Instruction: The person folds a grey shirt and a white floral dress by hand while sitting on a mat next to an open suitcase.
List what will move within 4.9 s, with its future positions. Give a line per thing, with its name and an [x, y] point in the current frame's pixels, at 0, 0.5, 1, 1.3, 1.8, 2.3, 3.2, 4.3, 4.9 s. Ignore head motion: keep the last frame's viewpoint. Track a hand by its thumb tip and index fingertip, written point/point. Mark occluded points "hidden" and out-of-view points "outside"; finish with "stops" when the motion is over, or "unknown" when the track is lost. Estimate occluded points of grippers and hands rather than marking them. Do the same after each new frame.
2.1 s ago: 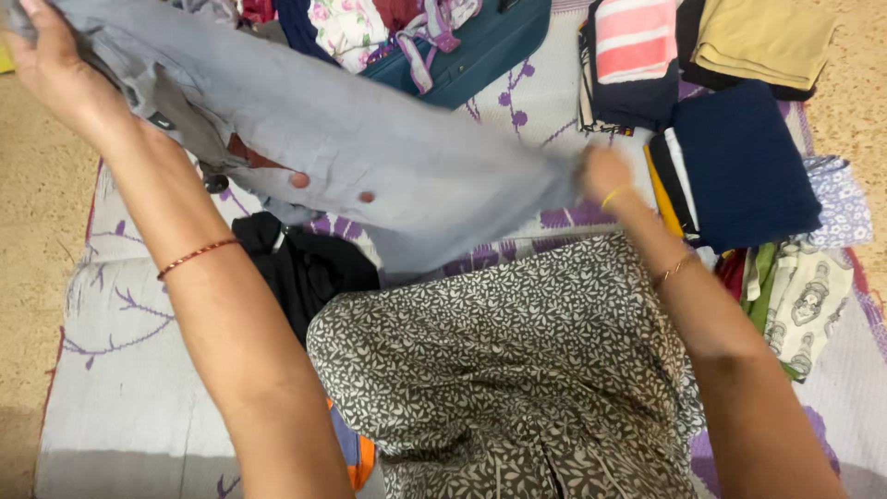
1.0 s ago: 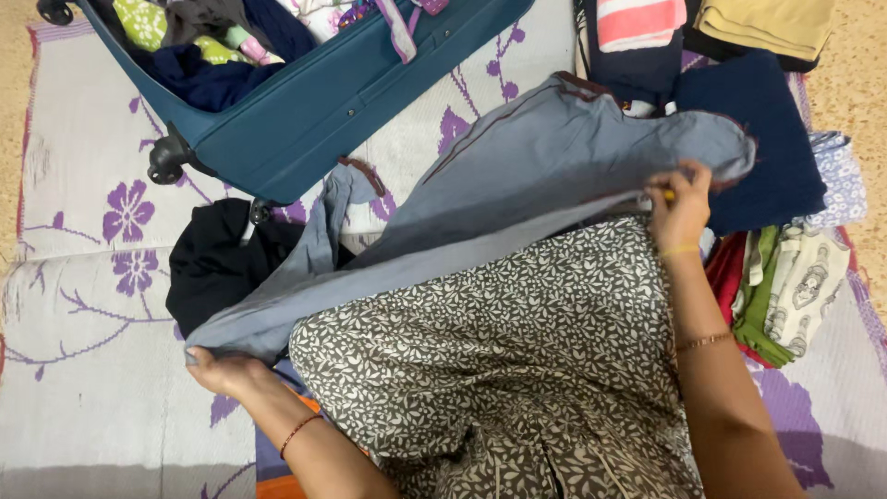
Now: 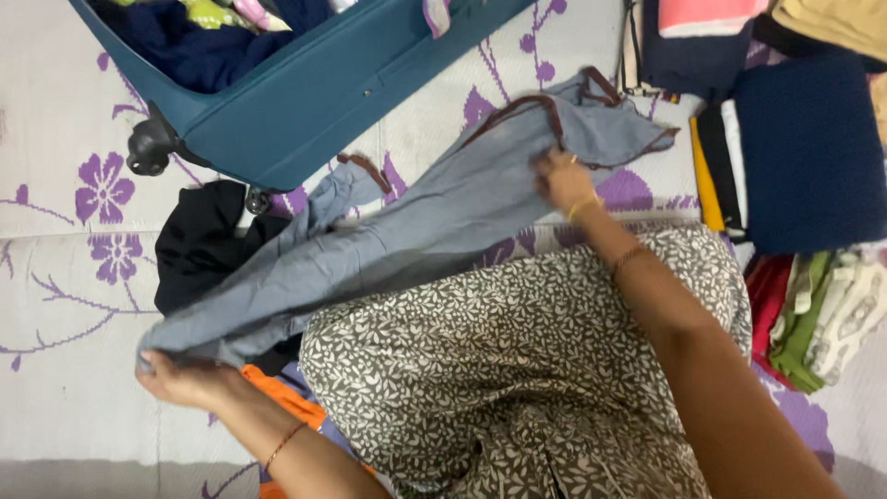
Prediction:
grey shirt with maroon trim: [416, 229] [454, 200] [437, 226] [402, 226] [441, 186] [435, 232] [420, 241] [408, 236] [527, 192]
left hand: [148, 353]/[143, 346] [231, 264]/[233, 263] [178, 286]/[171, 289] [41, 334]/[42, 326] [99, 331]/[103, 300] [163, 331]/[156, 296] [131, 364]/[121, 335] [112, 349]/[88, 327] [509, 257]/[517, 241]
right hand: [537, 184]/[535, 161] [579, 133]/[584, 126] [607, 135]/[603, 144] [688, 107]/[678, 114] [719, 108]/[717, 128] [549, 219]/[553, 192] [513, 177]/[509, 156] [498, 263]/[489, 214] [497, 288]/[490, 249]

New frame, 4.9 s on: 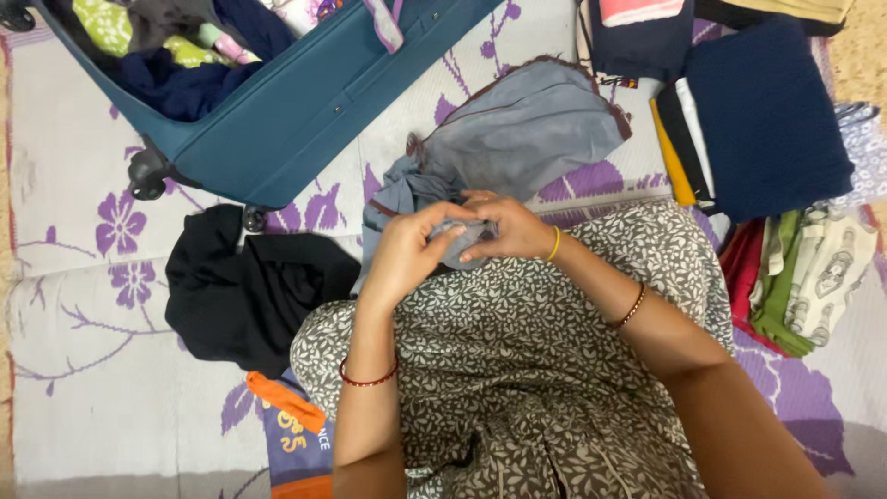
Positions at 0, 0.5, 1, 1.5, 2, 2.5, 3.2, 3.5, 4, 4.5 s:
grey shirt with maroon trim: [478, 166] [467, 190] [442, 196] [400, 200] [379, 213] [402, 199] [395, 206] [396, 199] [496, 170] [467, 193]
left hand: [462, 227]/[468, 211] [357, 218]/[363, 211] [303, 219]/[310, 193] [236, 246]/[191, 204] [185, 285]/[144, 242] [239, 253]/[197, 208] [204, 288]/[171, 241] [210, 274]/[172, 223] [496, 175]/[497, 135] [379, 224]/[338, 225]
right hand: [464, 262]/[455, 226] [479, 179]/[485, 152] [461, 151]/[452, 132] [381, 268]/[370, 249] [409, 221]/[388, 202] [426, 278]/[391, 238] [435, 237]/[423, 203] [407, 279]/[386, 231] [425, 273]/[409, 249] [410, 296]/[397, 274]

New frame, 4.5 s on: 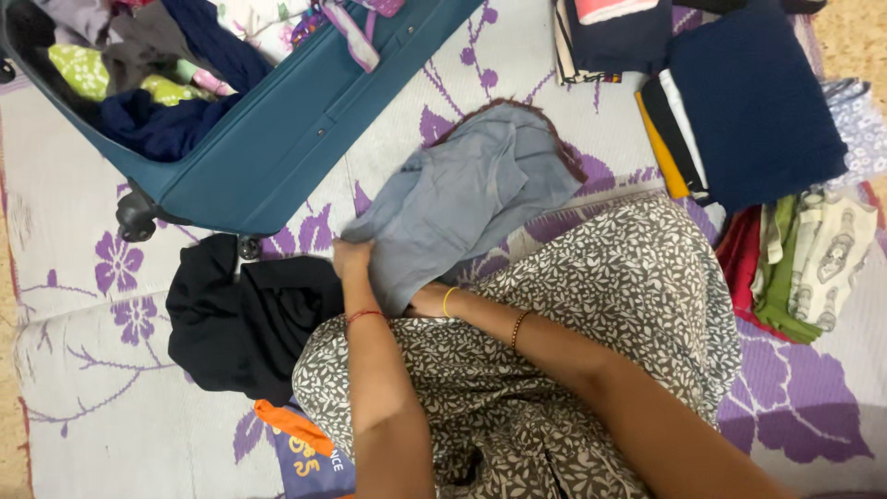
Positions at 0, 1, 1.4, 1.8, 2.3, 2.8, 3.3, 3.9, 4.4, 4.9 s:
grey shirt with maroon trim: [457, 201] [447, 188] [434, 194] [429, 206] [462, 200] [467, 207] [463, 206] [497, 190] [482, 198] [474, 203]
left hand: [371, 237]/[330, 240] [433, 189]/[426, 181] [343, 210]/[357, 198] [491, 240]/[463, 199] [496, 251]/[474, 213] [517, 283]/[497, 237] [498, 266]/[490, 232] [449, 200]/[447, 177] [385, 239]/[358, 237] [387, 230]/[362, 240]
right hand: [406, 309]/[391, 287] [524, 144]/[518, 132] [508, 120]/[498, 90] [538, 165]/[555, 160] [571, 173]/[586, 162] [502, 166]/[537, 128] [466, 197]/[475, 168] [478, 221]/[481, 177] [527, 173]/[550, 148] [492, 198]/[509, 154]

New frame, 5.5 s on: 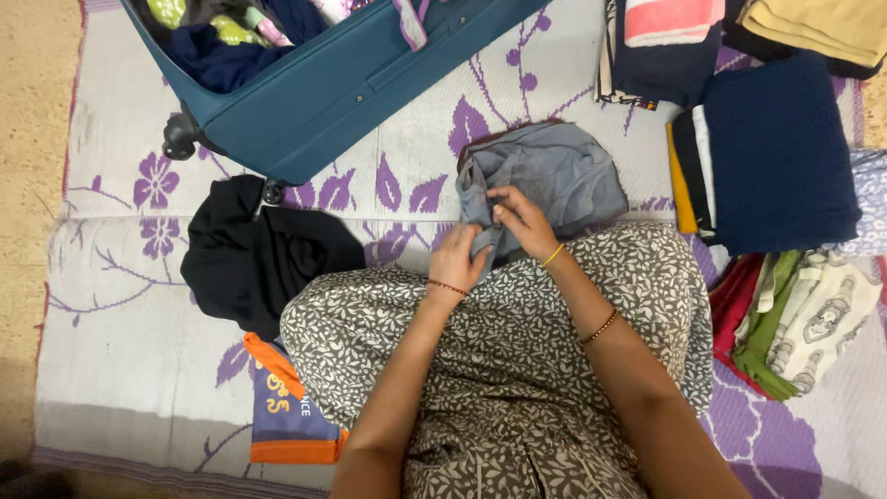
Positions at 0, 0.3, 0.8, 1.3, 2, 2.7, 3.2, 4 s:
grey shirt with maroon trim: [538, 187] [536, 191] [534, 196] [539, 196] [523, 213] [464, 224] [457, 207] [481, 219]
left hand: [490, 247]/[478, 230] [466, 242]/[459, 232] [463, 255]/[451, 233] [463, 254]/[452, 234] [467, 214]/[445, 197] [394, 214]/[369, 151] [418, 130]/[430, 111] [432, 171]/[435, 152]
right hand: [498, 211]/[492, 200] [483, 256]/[490, 235] [495, 250]/[494, 236] [485, 238]/[484, 226] [513, 165]/[507, 137] [480, 153]/[480, 113] [543, 155]/[536, 159] [513, 159]/[486, 145]

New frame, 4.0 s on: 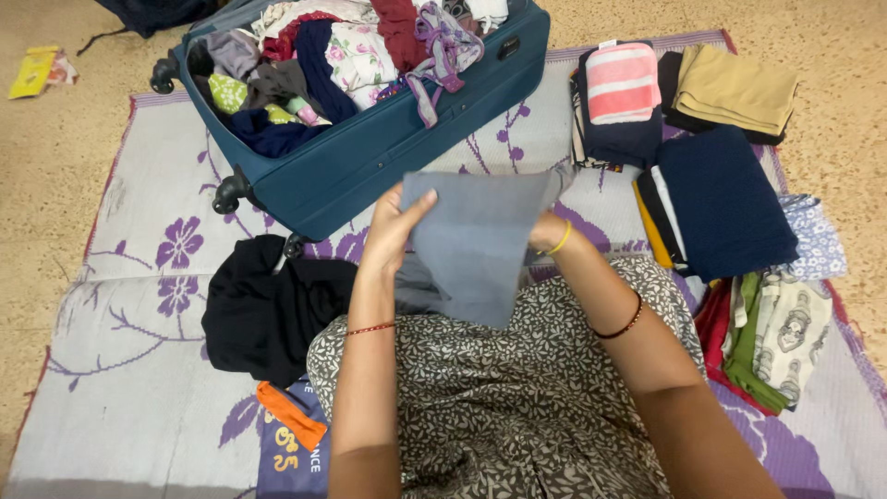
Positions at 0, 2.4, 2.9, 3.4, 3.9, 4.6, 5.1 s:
grey shirt with maroon trim: [471, 243] [568, 118] [476, 218] [474, 224] [474, 224] [474, 211] [460, 219]
right hand: [496, 194]/[473, 186] [632, 42]/[641, 33] [416, 319]/[401, 305] [489, 237]/[489, 226] [450, 229]/[464, 221] [387, 262]/[388, 249] [417, 287]/[383, 246]

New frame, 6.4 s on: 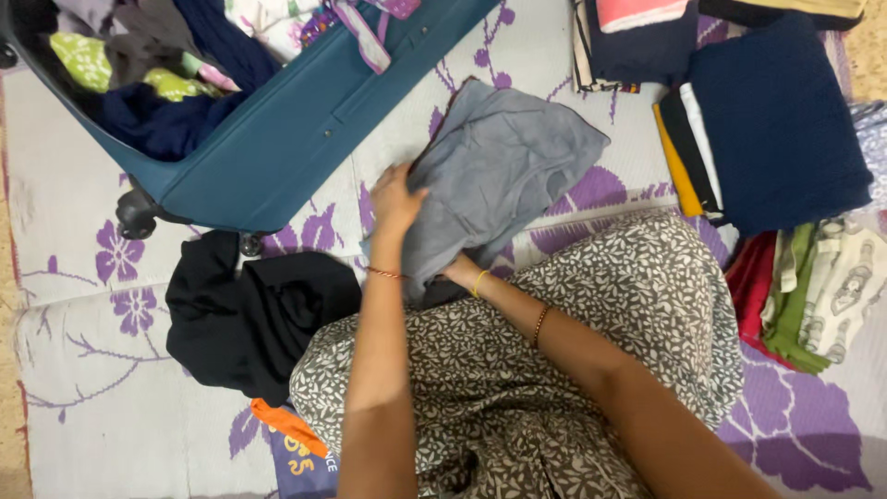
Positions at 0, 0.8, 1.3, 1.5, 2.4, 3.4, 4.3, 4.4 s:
grey shirt with maroon trim: [485, 180] [469, 180] [470, 187] [483, 182] [479, 179] [469, 190] stops
left hand: [427, 192]/[405, 164] [362, 229]/[351, 228] [413, 245]/[375, 208] [405, 256]/[382, 215] [412, 250]/[412, 242] [368, 223]/[356, 230] [375, 235]/[356, 247] [374, 235]/[355, 246]
right hand: [422, 268]/[423, 246] [571, 158]/[599, 123] [561, 182]/[569, 156] [520, 251]/[496, 211] [541, 190]/[538, 189] [555, 169]/[577, 156] [580, 134]/[580, 114] [579, 140]/[581, 112]

